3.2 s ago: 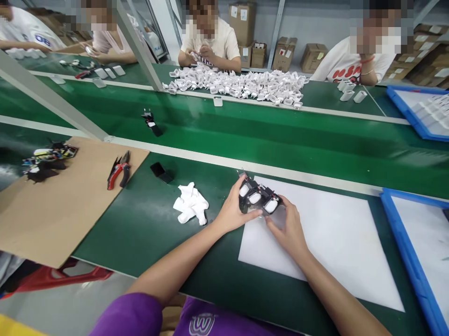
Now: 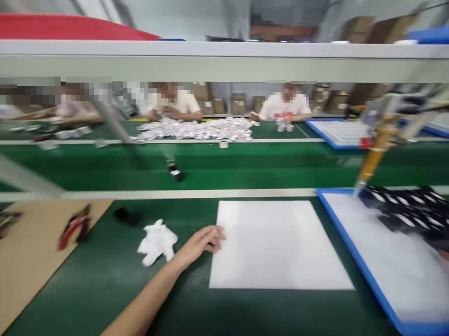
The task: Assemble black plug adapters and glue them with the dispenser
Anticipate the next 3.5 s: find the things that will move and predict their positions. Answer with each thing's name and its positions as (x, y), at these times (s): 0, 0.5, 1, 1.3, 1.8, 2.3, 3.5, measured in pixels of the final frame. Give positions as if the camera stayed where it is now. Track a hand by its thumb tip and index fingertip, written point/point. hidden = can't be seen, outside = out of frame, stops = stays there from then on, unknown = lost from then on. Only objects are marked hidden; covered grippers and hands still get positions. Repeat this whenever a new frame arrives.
single black plug adapter: (174, 171) (174, 177) (204, 211) (227, 261) (227, 257) (252, 254) (274, 254)
gold glue dispenser: (377, 149) (357, 153) (330, 158) (308, 161) (311, 159) (322, 163) (324, 161)
left hand: (218, 230)/(222, 232) (189, 183)/(170, 170) (218, 223)/(218, 203) (235, 275)/(247, 243) (234, 263)/(231, 244) (262, 260)/(256, 239) (281, 263)/(271, 245)

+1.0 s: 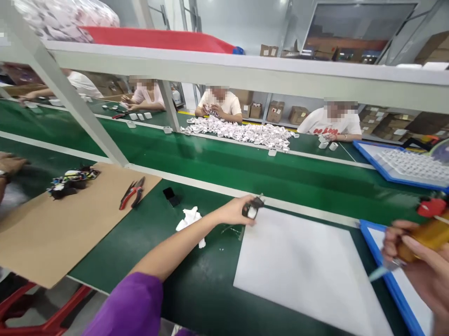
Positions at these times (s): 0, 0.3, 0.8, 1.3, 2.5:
single black plug adapter: (253, 207) (281, 265) (279, 261) (327, 273) (360, 285)
gold glue dispenser: (435, 194) (412, 191) (420, 189) (445, 197) outside
left hand: (254, 222)/(256, 203) (267, 279)/(282, 252) (266, 266)/(264, 247) (302, 275)/(296, 251) (325, 286)/(315, 263)

